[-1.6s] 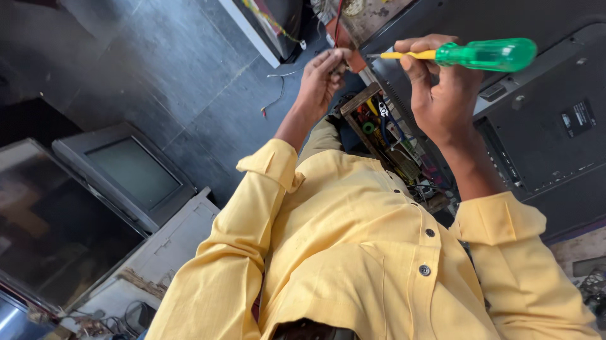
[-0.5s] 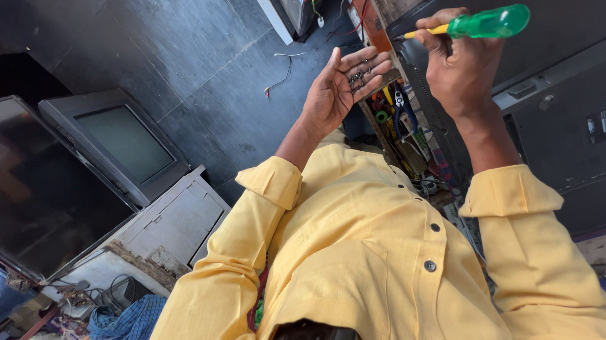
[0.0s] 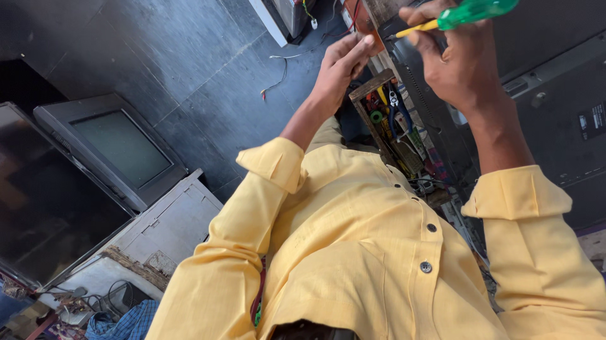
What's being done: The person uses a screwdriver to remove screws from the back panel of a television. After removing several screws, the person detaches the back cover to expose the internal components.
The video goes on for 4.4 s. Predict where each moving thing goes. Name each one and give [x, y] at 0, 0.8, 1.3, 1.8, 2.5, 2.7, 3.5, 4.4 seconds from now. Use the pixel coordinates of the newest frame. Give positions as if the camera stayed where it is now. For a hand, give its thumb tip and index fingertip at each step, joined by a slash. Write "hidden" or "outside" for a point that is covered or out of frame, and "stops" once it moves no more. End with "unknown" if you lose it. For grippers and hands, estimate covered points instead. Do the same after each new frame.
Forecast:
green-handled screwdriver with yellow shaft: [449, 20] [445, 19] [437, 22] [428, 21] [419, 21] [434, 21] [515, 59] [489, 112]
left hand: [368, 40]/[375, 50] [417, 42]/[413, 17] [414, 43]/[409, 20] unknown
right hand: [408, 38]/[414, 26] [399, 31]/[413, 23] [398, 31]/[415, 20] [404, 30]/[413, 22] [412, 29]/[415, 19] [406, 29]/[418, 18] [453, 67]/[460, 64] [447, 113]/[460, 112]

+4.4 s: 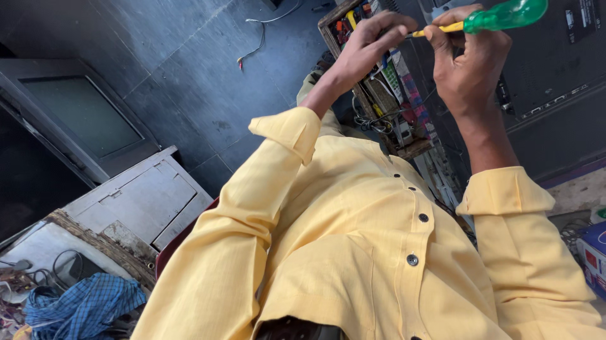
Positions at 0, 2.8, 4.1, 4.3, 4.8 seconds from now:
green-handled screwdriver with yellow shaft: [473, 23] [424, 25] [528, 185] [514, 180] [497, 175]
right hand: [427, 30]/[441, 28] [442, 23]/[446, 25] [490, 165]/[500, 168] [479, 162]/[488, 166] [467, 159]/[474, 162]

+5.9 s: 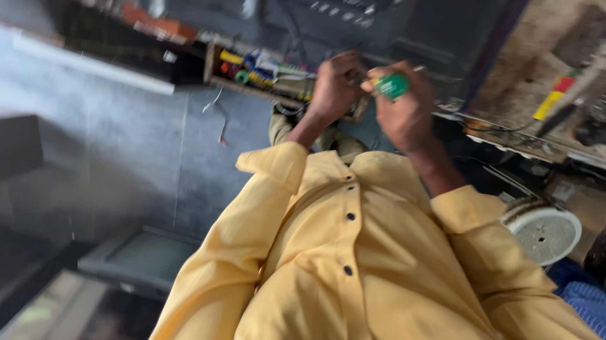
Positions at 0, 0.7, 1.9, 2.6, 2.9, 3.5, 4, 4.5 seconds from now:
green-handled screwdriver with yellow shaft: [386, 86] [355, 98] [344, 67] [421, 88] [449, 146] [491, 255] [522, 242] [522, 233]
left hand: [369, 82]/[366, 74] [358, 91]/[352, 89] [345, 78]/[347, 70] [349, 88]/[355, 97] [364, 97]/[367, 113] [384, 127]/[384, 133] [464, 39]/[471, 42] [500, 12]/[517, 10]
right hand: [367, 82]/[374, 75] [365, 97]/[360, 79] [358, 82]/[364, 68] [402, 89]/[405, 79] [411, 130]/[420, 119] [460, 214]/[476, 213] [490, 210]/[504, 208] [490, 206]/[507, 202]

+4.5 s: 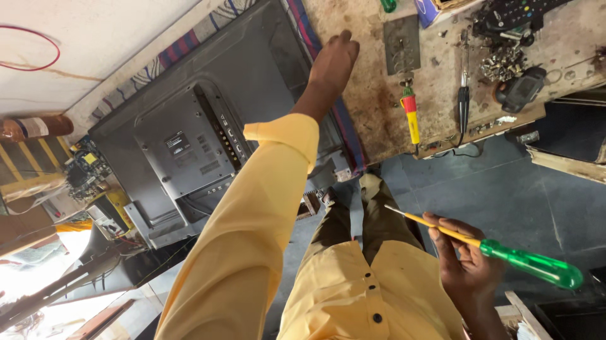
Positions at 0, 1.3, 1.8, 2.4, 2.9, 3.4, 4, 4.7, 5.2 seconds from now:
green-handled screwdriver with yellow shaft: [486, 246] [477, 237] [465, 233] [477, 235] [403, 183] [409, 166] [385, 146] [395, 157] [387, 159]
right hand: [434, 233]/[445, 221] [426, 226]/[434, 214] [417, 225]/[422, 212] [419, 218]/[427, 209] [371, 170]/[371, 166] [372, 157]/[377, 154] [364, 154]/[362, 148] [370, 158]/[363, 152] [363, 162]/[361, 155]

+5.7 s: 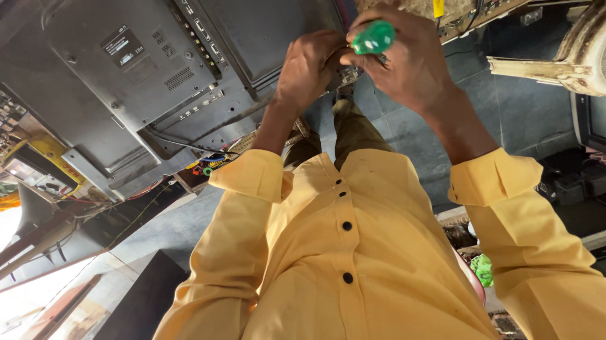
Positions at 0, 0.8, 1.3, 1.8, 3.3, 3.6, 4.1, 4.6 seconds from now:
green-handled screwdriver with yellow shaft: [365, 42] [390, 50] [398, 43] [399, 34] [370, 57] [375, 57] [377, 29] [372, 24]
left hand: [343, 57]/[349, 40] [367, 59]/[365, 36] [376, 49]/[369, 29] [381, 41]/[366, 22] [345, 64]/[342, 37] [354, 55]/[347, 38] [352, 52]/[335, 22] [356, 46]/[339, 16]
right hand: [346, 62]/[360, 43] [360, 54]/[352, 46] [354, 57]/[359, 39] [361, 44]/[367, 35] [335, 70]/[339, 62] [332, 61]/[329, 56] [332, 48]/[330, 21] [336, 41]/[336, 16]

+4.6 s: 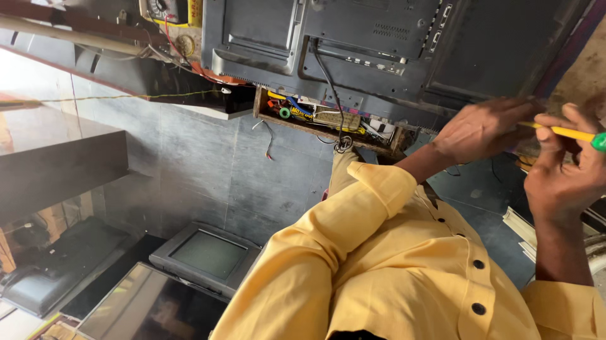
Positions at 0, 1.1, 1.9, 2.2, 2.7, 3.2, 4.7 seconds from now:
green-handled screwdriver with yellow shaft: [595, 140] [604, 137] [605, 161] outside outside [563, 123] outside
left hand: [521, 136]/[536, 106] [517, 133]/[524, 116] [490, 135]/[499, 104] [499, 123]/[501, 114] [605, 46]/outside [528, 46]/[537, 29] [449, 145]/[475, 115]
right hand: [545, 125]/[570, 110] [543, 125]/[551, 116] [558, 138]/[563, 135] [585, 147]/[593, 142] outside [547, 137]/[555, 137] [602, 166]/outside

